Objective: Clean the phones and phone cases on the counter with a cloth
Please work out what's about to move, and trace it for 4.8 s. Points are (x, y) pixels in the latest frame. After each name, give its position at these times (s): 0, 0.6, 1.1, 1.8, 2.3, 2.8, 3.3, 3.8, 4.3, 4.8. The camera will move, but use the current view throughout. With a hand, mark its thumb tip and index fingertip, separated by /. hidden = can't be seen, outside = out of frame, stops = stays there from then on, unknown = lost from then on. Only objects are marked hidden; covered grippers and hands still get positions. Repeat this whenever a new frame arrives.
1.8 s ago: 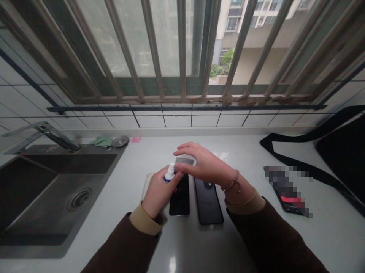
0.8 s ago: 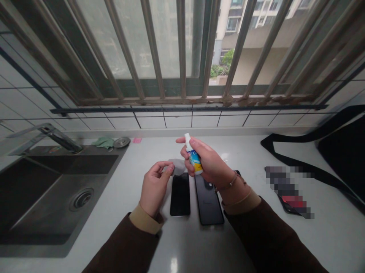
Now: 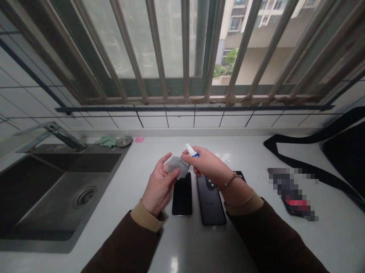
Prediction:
small white spray bottle: (193, 153) (189, 156) (181, 160) (177, 172) (177, 171) (194, 152) (183, 157) (180, 154) (186, 161) (181, 157)
gray cleaning cloth: (178, 165) (178, 169) (168, 167) (162, 164) (162, 164) (175, 171) (178, 174) (176, 172) (178, 179) (176, 177)
small clear bottle cap: (227, 160) (227, 160) (227, 160) (227, 160) (227, 160) (227, 160) (227, 160) (209, 153) (193, 146) (183, 145)
left hand: (182, 169)/(172, 154) (180, 166)/(183, 163) (170, 163)/(173, 160) (150, 160)/(165, 154) (151, 160)/(167, 155) (171, 163)/(179, 162) (175, 164)/(183, 165) (172, 163)/(179, 164) (179, 169)/(185, 167) (177, 167)/(181, 166)
right hand: (181, 155)/(183, 157) (183, 162)/(179, 159) (178, 163)/(174, 147) (174, 172)/(166, 159) (174, 171)/(166, 159) (189, 145)/(190, 148) (192, 144)/(192, 146) (219, 157)/(216, 155) (193, 142)/(194, 142) (177, 162)/(179, 141)

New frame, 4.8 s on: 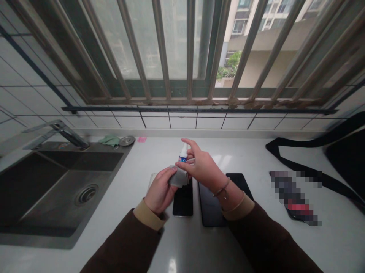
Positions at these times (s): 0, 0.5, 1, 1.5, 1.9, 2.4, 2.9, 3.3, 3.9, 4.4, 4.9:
small white spray bottle: (183, 157) (181, 153) (176, 155) stops
gray cleaning cloth: (179, 177) (170, 170) (164, 168) (165, 168) (178, 173) (205, 179) (202, 191) (198, 203) (202, 199) (201, 195) (208, 178)
clear phone case: (153, 181) (153, 181) (153, 181) (153, 181) (153, 181) (158, 182) (163, 182) (184, 191) (199, 206) (199, 201) (190, 193)
left hand: (179, 167)/(183, 166) (167, 164)/(170, 161) (157, 163)/(164, 158) (155, 162)/(164, 157) (170, 161)/(182, 157) (177, 175)/(172, 170) (167, 185)/(155, 176) (192, 186)/(182, 170) (178, 168)/(181, 174) (183, 174)/(198, 174) (183, 174)/(191, 170)
right hand: (179, 163)/(181, 141) (177, 156)/(176, 140) (173, 157)/(172, 143) (173, 158)/(172, 139) (183, 163)/(185, 174) (207, 173)/(204, 179) unknown

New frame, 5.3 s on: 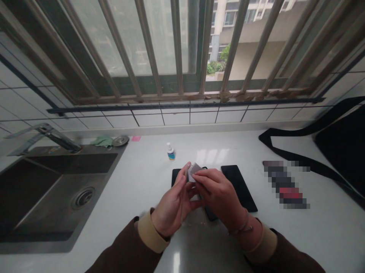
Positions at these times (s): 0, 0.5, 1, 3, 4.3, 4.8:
gray cleaning cloth: (194, 172) (193, 174) (182, 189) (181, 195) (177, 199) (216, 160)
clear phone case: (194, 199) (195, 199) (186, 187) (188, 187) (176, 182) (192, 193)
left hand: (186, 175)/(190, 164) (187, 175)/(192, 165) (177, 169)/(177, 161) (179, 169)/(184, 162) (163, 165)/(172, 159) (184, 172)/(190, 163)
right hand: (196, 182)/(191, 179) (200, 180)/(192, 174) (189, 200)/(179, 194) (190, 202)/(176, 204) (187, 207)/(176, 208) (217, 173)/(213, 163)

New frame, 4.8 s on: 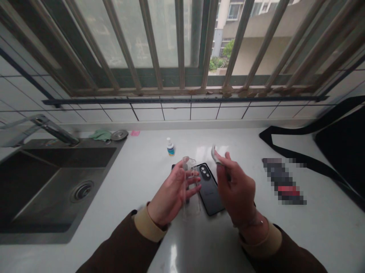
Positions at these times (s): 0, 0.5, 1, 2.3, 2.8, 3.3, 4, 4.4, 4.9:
gray cleaning cloth: (216, 155) (191, 166) (188, 169) (187, 193) (211, 162) (201, 166) (194, 169) (198, 160) (180, 178)
clear phone case: (191, 188) (194, 191) (191, 188) (177, 173) (188, 190) (190, 193) (172, 195) (181, 199) (179, 193)
left hand: (184, 167)/(190, 159) (187, 168)/(199, 165) (187, 170)/(193, 162) (174, 163)/(175, 158) (182, 167)/(191, 167) (188, 173)/(187, 165) (180, 165)/(198, 174) (185, 168)/(200, 175) (176, 165)/(189, 164)
right hand: (217, 168)/(213, 158) (199, 177)/(189, 168) (198, 180)/(187, 174) (189, 189)/(188, 193) (216, 159)/(211, 160) (204, 169)/(198, 166) (200, 174)/(192, 170) (206, 173)/(196, 160) (193, 189)/(175, 180)

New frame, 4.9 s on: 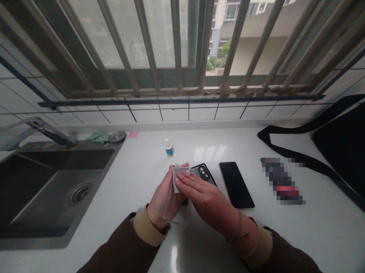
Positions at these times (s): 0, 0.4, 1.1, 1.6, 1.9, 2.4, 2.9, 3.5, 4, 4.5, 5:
gray cleaning cloth: (179, 180) (167, 200) (174, 188) (169, 203) (183, 176) (175, 190) (163, 204) (178, 185) (186, 170) stops
clear phone case: (178, 195) (174, 187) (174, 190) (168, 188) (170, 191) (169, 189) (168, 189) (169, 188) (179, 209) (171, 197) (178, 193)
left hand: (174, 167)/(187, 165) (168, 164)/(182, 165) (170, 165)/(182, 164) (165, 163)/(175, 162) (170, 164)/(181, 163) (167, 166)/(176, 163) (164, 166)/(174, 161) (165, 165)/(174, 161) (183, 169)/(197, 170) (175, 165)/(188, 169) (174, 166)/(183, 165)
right hand: (192, 190)/(174, 182) (181, 216)/(162, 214) (185, 201)/(167, 196) (181, 218)/(165, 215) (195, 189)/(177, 181) (186, 203)/(169, 198) (178, 226)/(162, 220) (189, 198)/(171, 192) (200, 183)/(185, 171) (201, 180)/(188, 167) (198, 182)/(185, 168)

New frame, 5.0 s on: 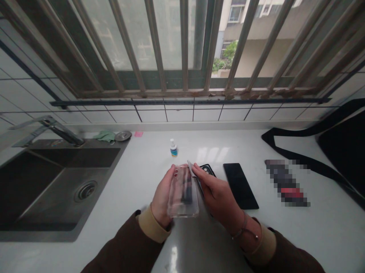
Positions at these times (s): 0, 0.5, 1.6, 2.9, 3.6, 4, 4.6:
gray cleaning cloth: (192, 168) (180, 188) (179, 245) (191, 184) (198, 194) (203, 194) (204, 196)
clear phone case: (183, 192) (171, 182) (160, 176) (151, 181) stops
black phone case: (208, 176) (208, 176) (208, 176) (207, 185) (208, 186) (210, 187) (211, 188)
left hand: (179, 166)/(188, 165) (160, 162)/(170, 161) (169, 161)/(154, 155) (180, 171)/(183, 165) (180, 173)/(183, 166) (180, 173)/(184, 166) (177, 171)/(183, 165)
right hand: (202, 181)/(191, 167) (195, 198)/(177, 189) (182, 236)/(170, 234) (199, 183)/(189, 184) (206, 187)/(197, 193) (206, 185)/(198, 191) (210, 189)/(201, 197)

